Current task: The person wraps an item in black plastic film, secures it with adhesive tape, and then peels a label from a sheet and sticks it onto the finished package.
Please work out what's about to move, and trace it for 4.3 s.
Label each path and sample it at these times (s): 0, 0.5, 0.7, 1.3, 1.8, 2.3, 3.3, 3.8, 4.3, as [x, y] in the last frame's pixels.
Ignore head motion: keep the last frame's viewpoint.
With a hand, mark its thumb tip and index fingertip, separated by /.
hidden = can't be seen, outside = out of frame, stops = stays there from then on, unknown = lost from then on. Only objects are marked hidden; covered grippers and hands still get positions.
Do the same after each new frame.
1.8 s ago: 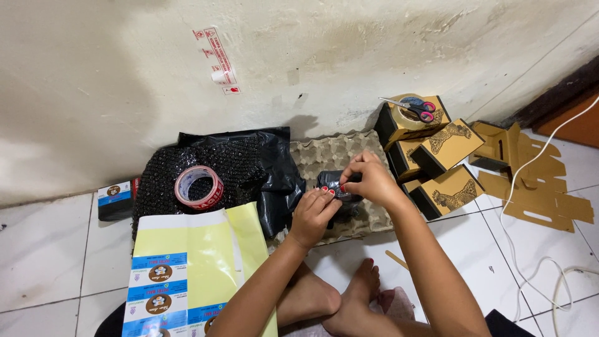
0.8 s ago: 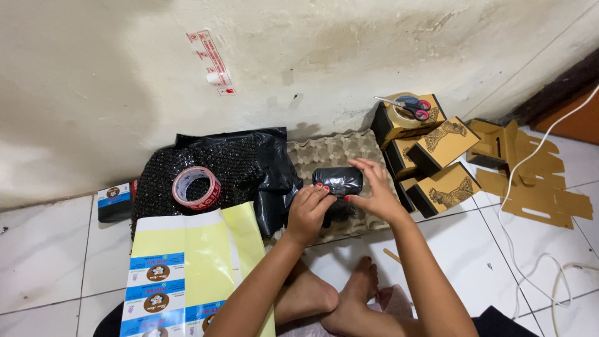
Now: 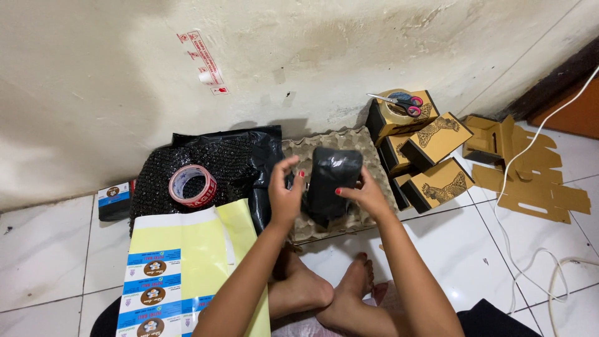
black plastic-wrapped package: [333, 183] [341, 194] [327, 194] [320, 203] [320, 202] [311, 198] [331, 191] stops
left hand: [301, 175]/[298, 162] [339, 211]/[330, 196] [330, 206]/[318, 195] [324, 227]/[308, 206] [325, 230]/[305, 198] [307, 218]/[288, 185] [320, 187]/[308, 167] [320, 185]/[312, 171] [323, 193]/[312, 172]
right hand: [337, 195]/[350, 164] [353, 176]/[356, 166] [341, 191]/[339, 189] [315, 222]/[319, 223] [315, 225]/[321, 209] [338, 210]/[353, 173] [341, 203]/[358, 172] [359, 167]/[358, 143] [345, 183]/[338, 182]

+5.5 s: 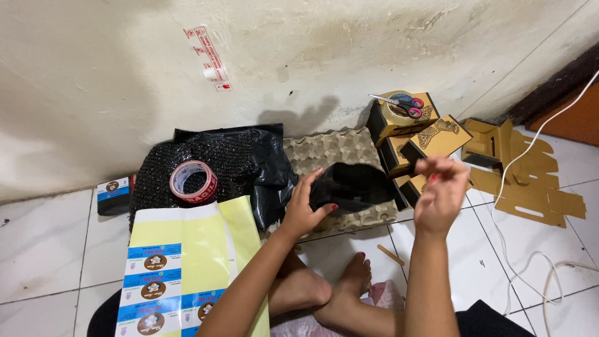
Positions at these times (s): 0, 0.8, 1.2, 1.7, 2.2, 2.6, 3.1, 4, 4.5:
left hand: [335, 205]/[320, 170] [346, 181]/[340, 176] [352, 171]/[332, 148] [320, 150]/[318, 139] [338, 160]/[336, 155] [308, 178]/[314, 169] [334, 214]/[316, 181] [328, 202]/[323, 187] [344, 208]/[315, 158]
right hand: [432, 176]/[440, 166] [356, 211]/[367, 183] [353, 212]/[367, 187] [354, 210]/[363, 182] [355, 210]/[362, 185] [351, 209]/[354, 190] [349, 205]/[362, 178] [384, 178]/[394, 164] [349, 183]/[347, 180]

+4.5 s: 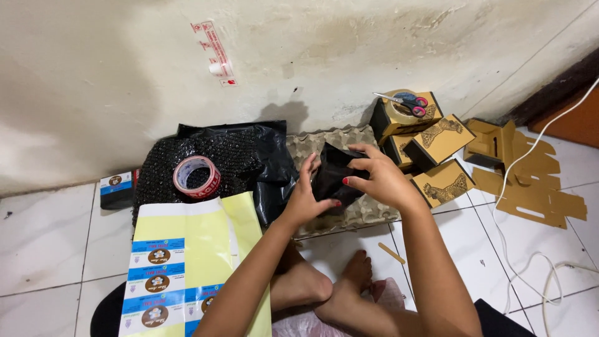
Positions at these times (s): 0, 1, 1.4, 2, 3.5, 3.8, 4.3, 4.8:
black plastic-wrapped package: [337, 180] [331, 192] [342, 196] [337, 182] [331, 188] [333, 188] [330, 190] [332, 193]
left hand: [342, 201]/[315, 152] [340, 209]/[321, 177] [337, 211]/[332, 176] [327, 204]/[309, 171] [322, 193]/[325, 192] [325, 195]/[326, 196] [324, 197]/[323, 197] [321, 200]/[328, 196]
right hand: [348, 177]/[346, 174] [323, 176]/[340, 170] [340, 169]/[344, 179] [394, 177]/[394, 154] [344, 191]/[343, 188] [360, 182]/[352, 179] [341, 198]/[339, 191] [341, 195]/[338, 192]

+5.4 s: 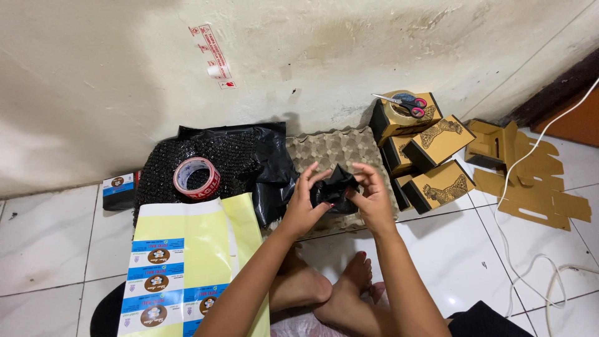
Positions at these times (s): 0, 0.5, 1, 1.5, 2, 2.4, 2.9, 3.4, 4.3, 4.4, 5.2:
left hand: [329, 205]/[318, 167] [332, 204]/[326, 167] [333, 199]/[330, 174] [329, 187]/[329, 184] [326, 187]/[330, 177] [331, 183]/[337, 174] [336, 186]/[334, 184] [330, 181]/[324, 172] [327, 185]/[332, 180] [326, 184]/[333, 178] [316, 182]/[325, 188]
right hand: [342, 191]/[353, 166] [334, 200]/[332, 168] [337, 203]/[341, 154] [335, 192]/[340, 167] [349, 186]/[347, 182] [350, 182]/[349, 175] [348, 182]/[351, 191] [345, 191]/[345, 170] [342, 185]/[343, 178] [343, 184]/[343, 179] [340, 193]/[340, 183]

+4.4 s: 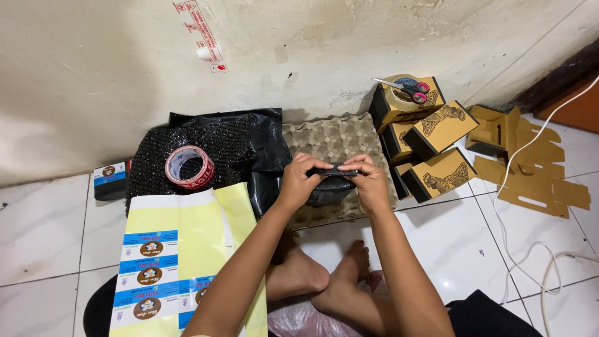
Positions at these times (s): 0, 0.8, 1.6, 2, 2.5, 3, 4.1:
black plastic-wrapped package: [331, 185] [329, 181] [333, 178] [332, 175] [330, 169] [329, 169] [334, 166]
left hand: [323, 171]/[330, 165] [312, 169]/[322, 175] [326, 183]/[327, 181] [326, 180]/[332, 172] [326, 162]/[331, 157] [328, 164]/[330, 161] [333, 165]/[331, 166]
right hand: [340, 171]/[341, 166] [338, 181]/[337, 170] [344, 179]/[343, 181] [344, 173]/[342, 175] [342, 157]/[339, 155] [326, 130]/[327, 128] outside

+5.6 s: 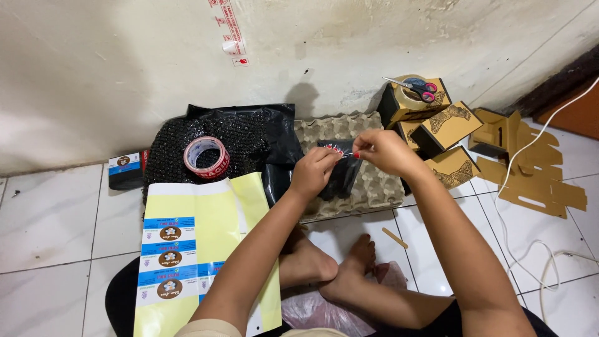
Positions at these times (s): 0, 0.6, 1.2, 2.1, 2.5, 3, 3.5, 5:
left hand: [332, 160]/[340, 158] [336, 159]/[338, 158] [337, 162]/[344, 159] [336, 163]/[343, 164] [335, 165]/[341, 165] [333, 168]/[338, 160] [327, 163]/[327, 161] [333, 179]/[315, 148]
right hand: [358, 156]/[356, 153] [350, 150]/[350, 153] [348, 151]/[349, 153] [344, 163]/[351, 146] [348, 170]/[349, 148] [356, 167]/[353, 151] [367, 172]/[366, 165] [362, 162]/[375, 145]

